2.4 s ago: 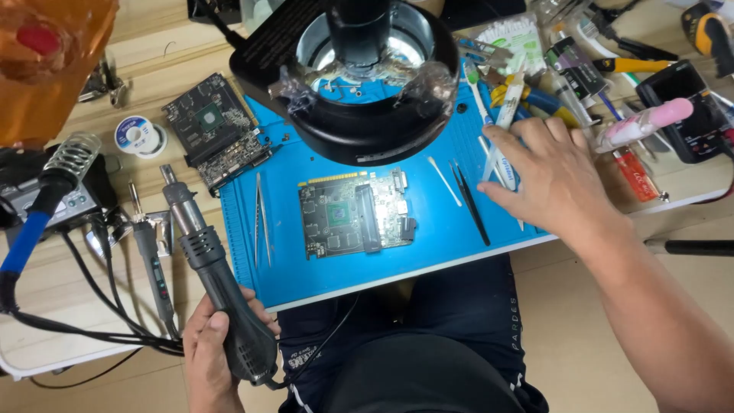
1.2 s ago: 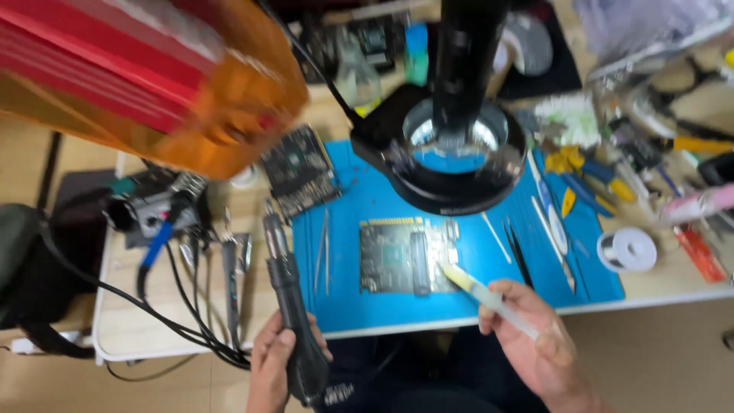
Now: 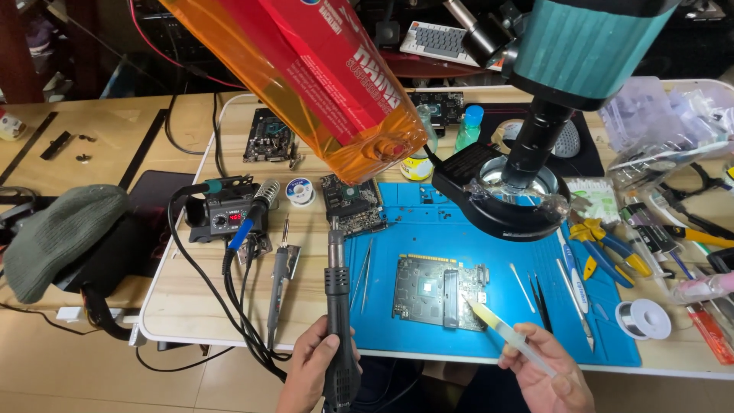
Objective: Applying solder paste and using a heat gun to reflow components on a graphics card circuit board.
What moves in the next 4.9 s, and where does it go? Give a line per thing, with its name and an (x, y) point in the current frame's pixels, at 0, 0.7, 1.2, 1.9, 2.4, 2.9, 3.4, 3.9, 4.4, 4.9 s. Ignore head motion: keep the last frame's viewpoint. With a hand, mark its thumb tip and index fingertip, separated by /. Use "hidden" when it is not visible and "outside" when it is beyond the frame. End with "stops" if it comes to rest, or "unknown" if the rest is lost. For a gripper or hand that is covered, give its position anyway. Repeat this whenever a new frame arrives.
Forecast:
black hot air gun: (338, 315) (337, 315) (336, 315) (336, 315) (335, 316) (336, 316) (338, 316) (347, 310) (322, 367) (131, 346)
solder paste syringe: (510, 336) (509, 338) (508, 338) (507, 341) (505, 340) (507, 341) (563, 304) (612, 285) (613, 277) (592, 261)
left hand: (335, 331)/(353, 330) (335, 331)/(353, 331) (335, 332)/(353, 330) (334, 334)/(353, 331) (334, 333)/(352, 331) (334, 333)/(352, 332) (332, 337)/(348, 333) (333, 338)/(347, 335) outside/(323, 396) (130, 356)/(153, 362)
right hand: (557, 370)/(519, 327) (554, 373)/(518, 330) (552, 374)/(519, 331) (552, 379)/(515, 334) (553, 380)/(515, 334) (553, 382)/(519, 336) (542, 371)/(551, 320) (578, 342)/(594, 308) (586, 330)/(598, 295) (584, 309)/(598, 268)

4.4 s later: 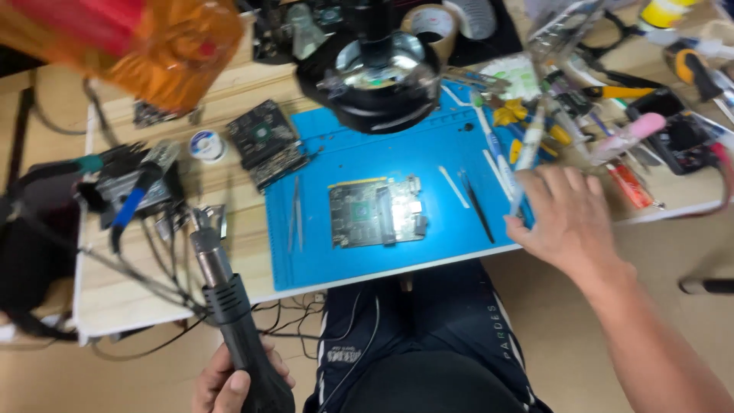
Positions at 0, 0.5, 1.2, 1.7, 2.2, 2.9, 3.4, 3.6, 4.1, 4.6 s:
black hot air gun: (235, 321) outside (72, 178) (89, 183) (90, 197) stops
solder paste syringe: (528, 155) (514, 143) (504, 153) stops
silver tweezers: (296, 215) (296, 215) (296, 215) (296, 215) (296, 215) (292, 211) (392, 255) (398, 220) (372, 139) (356, 142)
black tweezers: (477, 206) (477, 206) (477, 206) (474, 189) (459, 189) (470, 194) stops
white cotton swab: (454, 187) (454, 187) (454, 187) (445, 198) (439, 197) (468, 167) stops
left hand: (242, 370)/(269, 344) (30, 367)/(71, 364) (90, 191)/(78, 212) (101, 212)/(82, 218) (110, 329)/(132, 317) (291, 229)/(285, 225) (372, 263)/(370, 265) (358, 260)/(345, 248) (323, 243)/(323, 234) (325, 244)/(324, 237)
right hand: (517, 215)/(524, 177) (517, 195)/(523, 151) (465, 215)/(477, 189) (478, 202)/(484, 187) (455, 213)/(456, 211) (455, 215)/(456, 201) (383, 275)/(379, 259) (380, 234)/(379, 224) (361, 149)/(362, 143) (347, 149)/(348, 140)

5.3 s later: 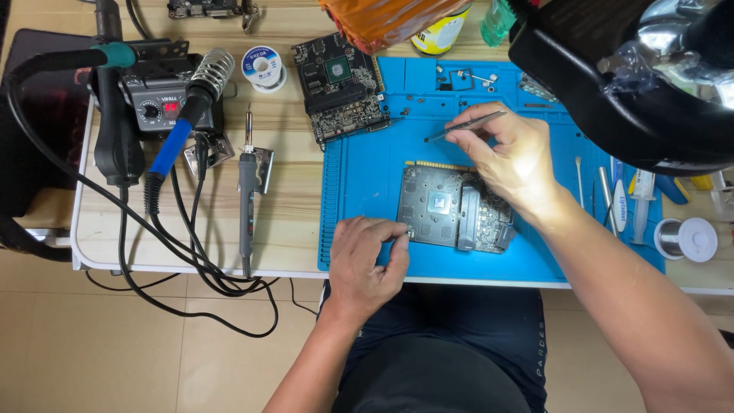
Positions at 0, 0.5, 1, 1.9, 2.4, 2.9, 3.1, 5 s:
silver tweezers: (464, 126) (583, 177) (591, 204) (617, 238) (596, 348) (613, 331) (596, 255) hidden
left hand: (402, 235)/(406, 228) (403, 237)/(403, 230) (400, 233)/(403, 224) (410, 276)/(411, 276) (432, 357)/(432, 335) (440, 358)/(432, 366) (436, 337)/(423, 343) (438, 313)/(431, 315)
right hand: (452, 125)/(456, 119) (609, 174)/(595, 180) (605, 201)/(588, 202) (620, 242)/(613, 235) (595, 355)/(593, 344) (639, 346)/(642, 342) (616, 271)/(618, 275) unknown

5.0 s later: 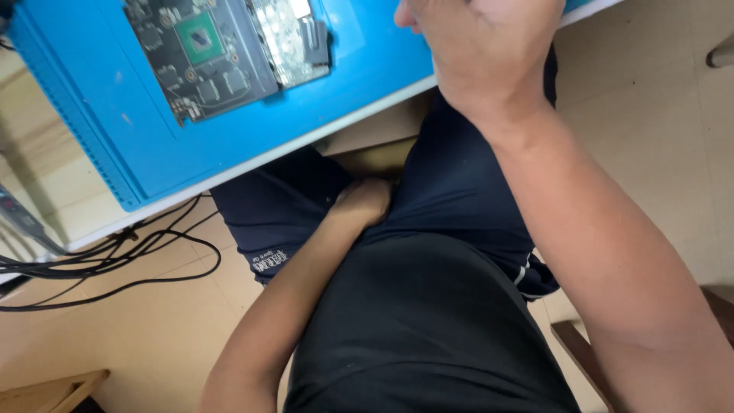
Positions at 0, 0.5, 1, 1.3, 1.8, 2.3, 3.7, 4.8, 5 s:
left hand: (384, 193)/(385, 196) (392, 193)/(391, 189) (386, 176)/(392, 158) (379, 159)/(385, 146) (388, 157)/(392, 147) (357, 190)/(359, 180) (368, 153)/(366, 142) (370, 141)/(370, 138) (373, 127)/(372, 128)

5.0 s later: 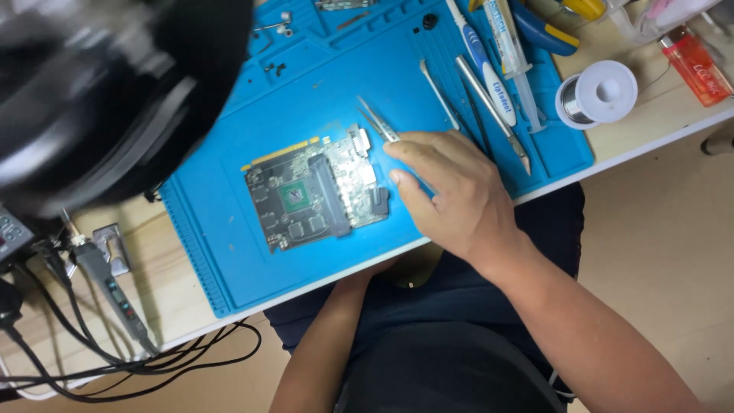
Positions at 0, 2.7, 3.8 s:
silver tweezers: (390, 138) hidden (393, 123)
green plastic stool: (411, 270) (438, 334) (431, 291)
left hand: (402, 228)/(399, 226) (428, 359)/(413, 314) (405, 266)/(401, 235)
right hand: (395, 168)/(385, 150) (408, 156)/(391, 133) (395, 156)/(392, 129)

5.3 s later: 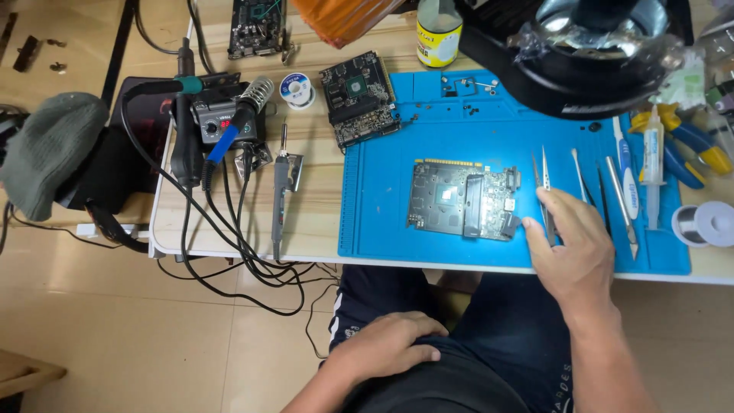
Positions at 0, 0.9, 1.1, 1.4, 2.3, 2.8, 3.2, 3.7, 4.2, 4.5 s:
silver tweezers: (545, 195) (548, 181) (528, 179) stops
graphics card with gold edge connector: (463, 200) (463, 200) (463, 200) (463, 200) (463, 200) (463, 200) (463, 200) (464, 196) (482, 167) (489, 136)
left hand: (437, 353)/(446, 335) (343, 151)/(333, 140) (346, 150)/(338, 141) (348, 150)/(338, 140) (349, 147)/(341, 138) (345, 144)/(341, 138) (348, 148)/(338, 141) (347, 148)/(339, 141) stops
right hand: (530, 219)/(540, 191) (540, 214)/(539, 187) (523, 220)/(526, 199) (505, 227)/(512, 210) (511, 228)/(522, 207) (498, 255)/(519, 171) (497, 240)/(507, 162) (497, 232)/(509, 166) (516, 205)/(544, 145) (524, 173)/(559, 112)

